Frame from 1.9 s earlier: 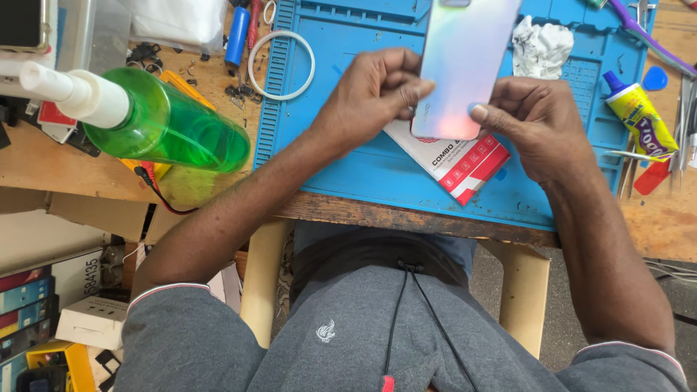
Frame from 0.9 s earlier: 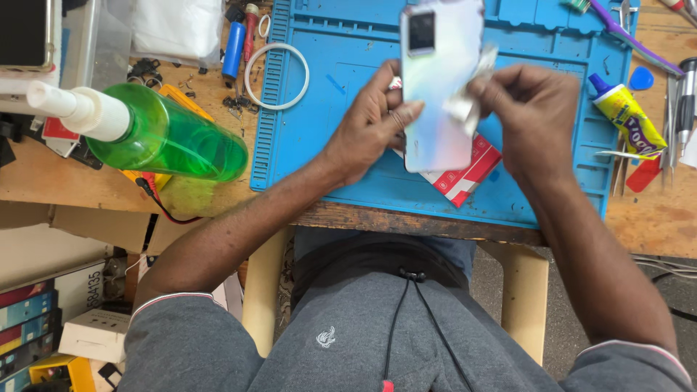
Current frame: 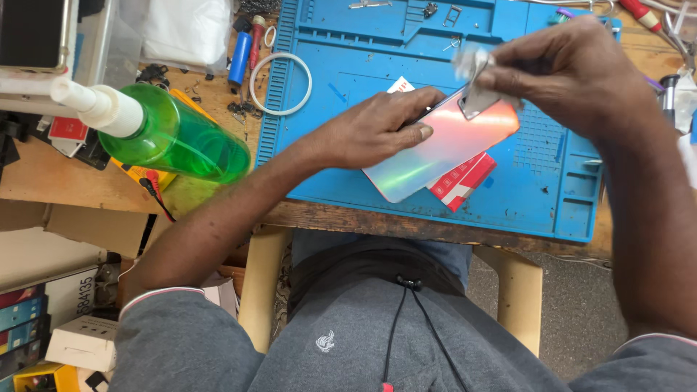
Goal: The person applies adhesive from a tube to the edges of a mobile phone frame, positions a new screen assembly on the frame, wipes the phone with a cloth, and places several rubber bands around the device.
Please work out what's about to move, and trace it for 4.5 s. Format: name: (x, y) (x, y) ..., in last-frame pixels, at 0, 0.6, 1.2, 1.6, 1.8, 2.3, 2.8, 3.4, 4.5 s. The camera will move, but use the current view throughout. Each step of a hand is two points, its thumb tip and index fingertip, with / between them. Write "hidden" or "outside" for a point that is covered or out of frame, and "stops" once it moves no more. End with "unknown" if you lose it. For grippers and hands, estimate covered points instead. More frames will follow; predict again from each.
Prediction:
iridescent smartphone: (444, 142) (411, 88) (401, 100) (418, 118) (426, 126) (459, 120) (437, 127) (459, 133) (459, 133)
crumpled white cloth: (475, 74) (458, 146) (442, 142) (470, 62) (481, 63) (550, 17) (513, 78) stops
left hand: (429, 130)/(444, 108) (385, 62)/(389, 41) (386, 68)/(392, 41) (413, 83)/(421, 53) (423, 89)/(433, 58) (448, 100)/(463, 69) (421, 176)/(451, 172) (382, 197)/(394, 164) (406, 167)/(423, 126)
right hand: (495, 78)/(492, 61) (468, 134)/(469, 136) (444, 125)/(450, 131) (472, 43)/(478, 48) (478, 49)/(484, 46) (514, 45)/(540, 41) (467, 137)/(459, 112) (589, 88)/(590, 70) (587, 122)/(574, 90)

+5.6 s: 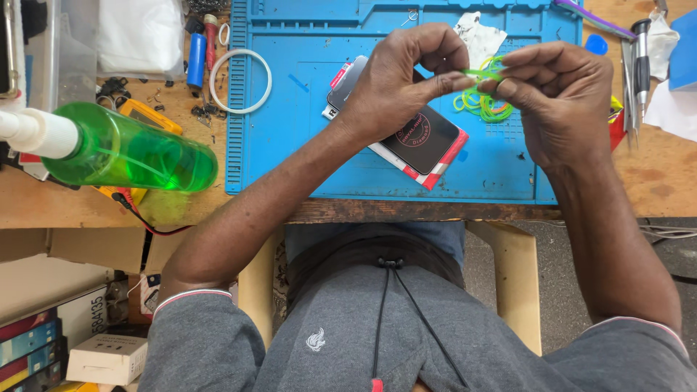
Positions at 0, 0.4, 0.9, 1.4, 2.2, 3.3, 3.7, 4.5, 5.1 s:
iridescent smartphone: (408, 125) (408, 125) (408, 125) (383, 109) (368, 77) (368, 49) (356, 52) (309, 62) (262, 72)
green rubber band: (484, 74) (423, 73) (413, 118) (449, 86) (519, 32) (381, 56) (362, 57) (374, 120) (369, 132)
left hand: (474, 85)/(458, 74) (385, 23)/(377, 10) (373, 32)/(372, 22) (351, 84)/(346, 54) (391, 35)/(384, 14) outside outside unknown
right hand: (501, 83)/(514, 62) (484, 186)/(500, 157) (487, 232)/(488, 225) (411, 166)/(444, 85) (499, 67)/outside (388, 118)/(391, 80) (385, 114)/(383, 127) (419, 253)/(434, 236) (535, 195)/(460, 181)

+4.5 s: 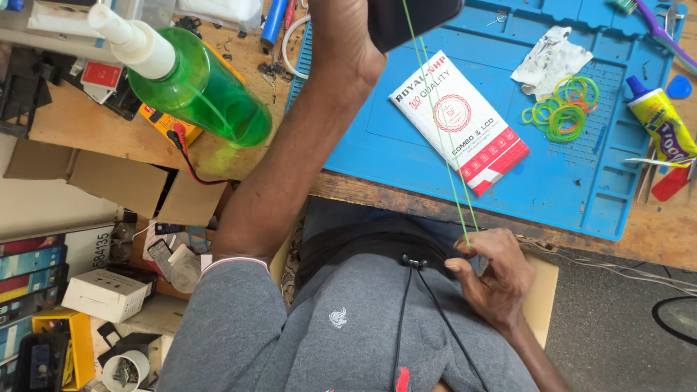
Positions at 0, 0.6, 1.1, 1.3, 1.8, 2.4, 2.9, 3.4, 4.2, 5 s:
iridescent smartphone: (419, 52) (386, 49) (451, 113) (451, 151) (467, 166) (410, 71) (409, 74) (471, 122) (429, 93) (471, 106)
green rubber band: (438, 125) (432, 134) (456, 113) (459, 156) (506, 184) (419, 71) (413, 80) (467, 124) (428, 94) (467, 106)
right hand: (454, 261)/(470, 248) (587, 229)/(515, 200) (643, 186)/(479, 153) outside/(514, 161) (659, 224)/(542, 143) (464, 147)/(483, 133) (453, 151)/(469, 134) (526, 44)/(543, 27) (599, 104)/(598, 98) (618, 33)/(633, 23)

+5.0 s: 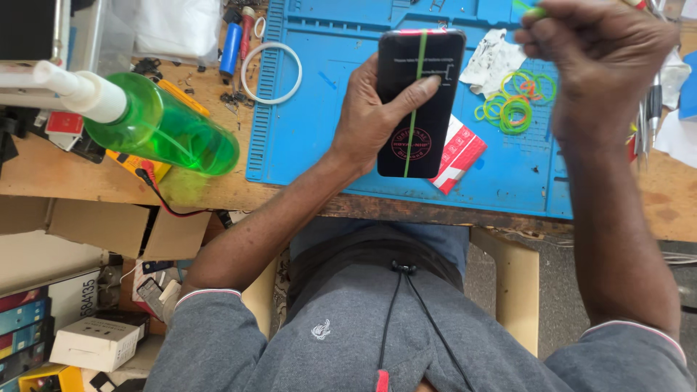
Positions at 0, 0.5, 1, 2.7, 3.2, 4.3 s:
iridescent smartphone: (417, 103) (420, 100) (383, 74) (350, 49) (391, 80) (371, 96)
green rubber band: (415, 103) (418, 105) (380, 84) (341, 54) (381, 88) (375, 96)
green rubber band: (529, 9) (456, 48) (418, 77) (458, 151) (403, 106) (398, 98)
left hand: (433, 86)/(433, 66) (442, 83)/(446, 39) (367, 8)/(365, 1) outside (400, 134)/(391, 69) (324, 69)/(380, 48)
right hand: (537, 20)/(547, 10) (463, 59)/(468, 57) (451, 183)/(450, 177) (604, 271)/(551, 265) (570, 130)/(423, 137) (549, 102)/(556, 92)

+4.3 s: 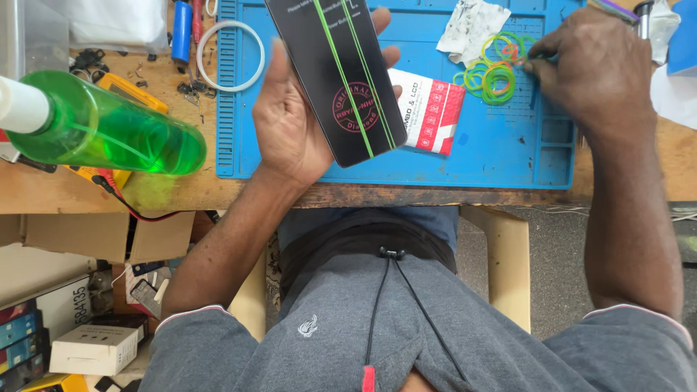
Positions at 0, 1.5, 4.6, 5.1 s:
green rubber band: hidden outside (420, 107) (427, 62)
right hand: (538, 64)/(544, 53) outside (486, 227)/(478, 234) (628, 176)/(514, 121)

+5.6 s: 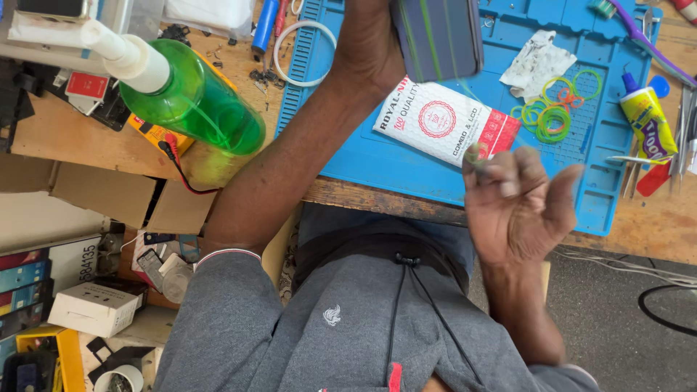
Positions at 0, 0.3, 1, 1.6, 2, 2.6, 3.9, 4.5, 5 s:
iridescent smartphone: hidden (440, 48) (462, 71) (437, 76) (438, 77) (470, 66) (435, 59) (438, 44) hidden
green rubber band: hidden (413, 53) (439, 85) (430, 77) (433, 80) (458, 81) (435, 64) hidden hidden
green rubber band: hidden (433, 50) (418, 70) (407, 84) (408, 87) hidden (410, 65) hidden hidden
green rubber band: (466, 93) (482, 97) (598, 57) hidden hidden hidden hidden hidden hidden
green rubber band: hidden hidden hidden hidden (546, 97) (522, 23) (454, 90) (463, 110) (449, 132)
right hand: (583, 174)/(527, 190) (641, 172)/(542, 138) (651, 80)/(644, 86) (530, 131)/(538, 124) (547, 114)/(551, 110) (578, 22)/(570, 20) (458, 149)/(462, 129) (474, 177)/(481, 153) (481, 257)/(490, 241)

